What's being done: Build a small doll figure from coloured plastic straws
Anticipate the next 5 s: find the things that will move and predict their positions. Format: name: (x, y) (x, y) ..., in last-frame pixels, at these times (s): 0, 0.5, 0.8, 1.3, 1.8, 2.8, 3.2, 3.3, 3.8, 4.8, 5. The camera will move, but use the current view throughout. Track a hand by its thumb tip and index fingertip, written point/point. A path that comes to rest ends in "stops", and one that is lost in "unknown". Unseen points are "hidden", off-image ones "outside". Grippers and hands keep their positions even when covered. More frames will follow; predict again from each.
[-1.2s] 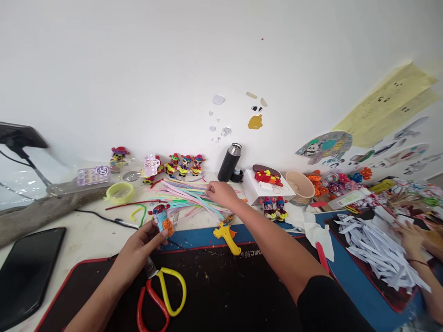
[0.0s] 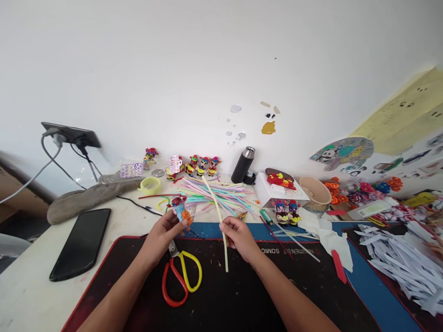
small blue doll figure: (180, 210) (175, 208) (171, 208) (190, 223) (185, 217) (179, 212) (187, 219) (188, 219) (191, 222) (189, 214) (191, 216)
pale yellow straw: (220, 221) (210, 249) (210, 260) (227, 280) (228, 276) (231, 276) (229, 274) stops
left hand: (189, 218)/(189, 215) (183, 215)/(184, 213) (179, 213)/(180, 212) (199, 236)/(197, 230) (197, 229)/(195, 222) (182, 218)/(175, 212) (180, 222)/(183, 214) (180, 222)/(184, 215) (181, 226)/(186, 219) (190, 219)/(184, 214) (193, 221)/(185, 215)
right hand: (219, 222)/(223, 229) (206, 249)/(212, 253) (205, 259)/(212, 262) (202, 241)/(204, 247) (203, 240)/(206, 245) (210, 236)/(209, 244) stops

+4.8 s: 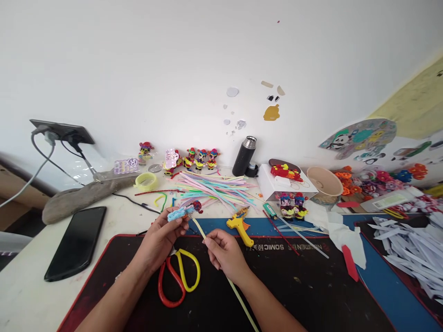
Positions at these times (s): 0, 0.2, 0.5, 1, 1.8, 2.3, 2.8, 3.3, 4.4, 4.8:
small blue doll figure: (184, 212) (186, 214) (190, 218) (202, 229) stops
pale yellow straw: (226, 275) (226, 276) (226, 280) (219, 281) (221, 282) (220, 283) (221, 285) (221, 287) stops
left hand: (184, 218)/(180, 212) (188, 219)/(180, 212) (192, 224)/(185, 215) (201, 234)/(197, 224) (202, 230)/(196, 231) (204, 233)/(196, 232) (198, 224)/(194, 230) (198, 224)/(189, 222) (197, 227)/(197, 225) (198, 227)/(198, 223)

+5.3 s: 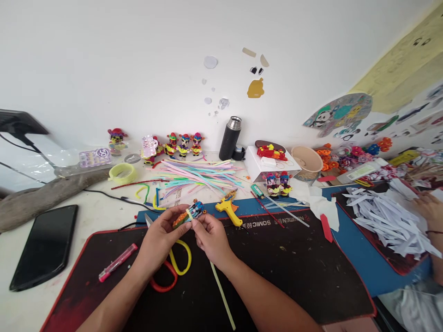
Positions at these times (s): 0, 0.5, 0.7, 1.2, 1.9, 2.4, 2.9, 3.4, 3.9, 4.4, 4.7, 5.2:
left hand: (192, 221)/(188, 207) (186, 216)/(185, 206) (186, 216)/(185, 207) (185, 215)/(186, 208) (185, 215)/(187, 209) (187, 215)/(189, 211) (189, 217)/(192, 211) (188, 215)/(188, 217) (188, 213)/(187, 212) (190, 222)/(189, 214) (191, 220)/(190, 213) (192, 224)/(189, 214)

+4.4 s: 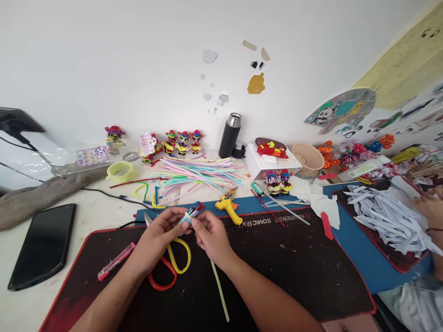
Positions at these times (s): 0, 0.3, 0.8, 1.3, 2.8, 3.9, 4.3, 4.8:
pale yellow straw: (213, 264) (213, 264) (214, 264) (215, 264) (214, 263) (214, 261) (212, 267) (184, 266)

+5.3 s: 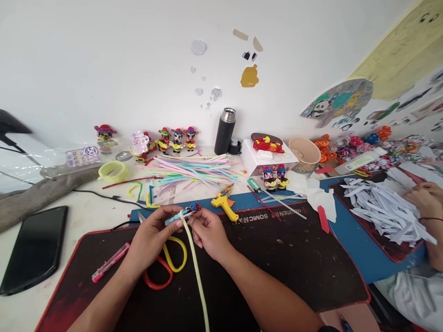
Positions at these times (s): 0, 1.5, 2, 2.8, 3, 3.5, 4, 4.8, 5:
pale yellow straw: (197, 267) (210, 261) (211, 263) (210, 263) (210, 263) (210, 263) (207, 266) (145, 263) (114, 195)

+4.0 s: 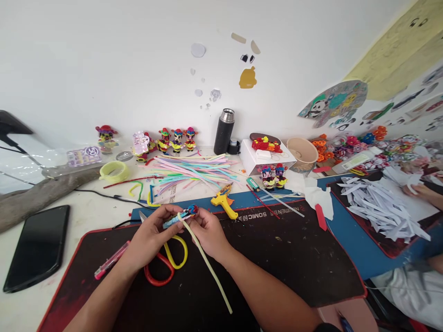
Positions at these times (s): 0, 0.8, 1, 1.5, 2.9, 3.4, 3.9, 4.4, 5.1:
pale yellow straw: (208, 262) (147, 260) (117, 193) (195, 263) (184, 266) (193, 264) (208, 254) stops
right hand: (185, 217)/(188, 222) (185, 218)/(191, 224) (185, 218)/(191, 223) (184, 218)/(189, 225) (182, 220)/(187, 224) (187, 216)/(187, 224) (184, 218)/(186, 225) (183, 219)/(181, 231) (183, 217)/(184, 230)

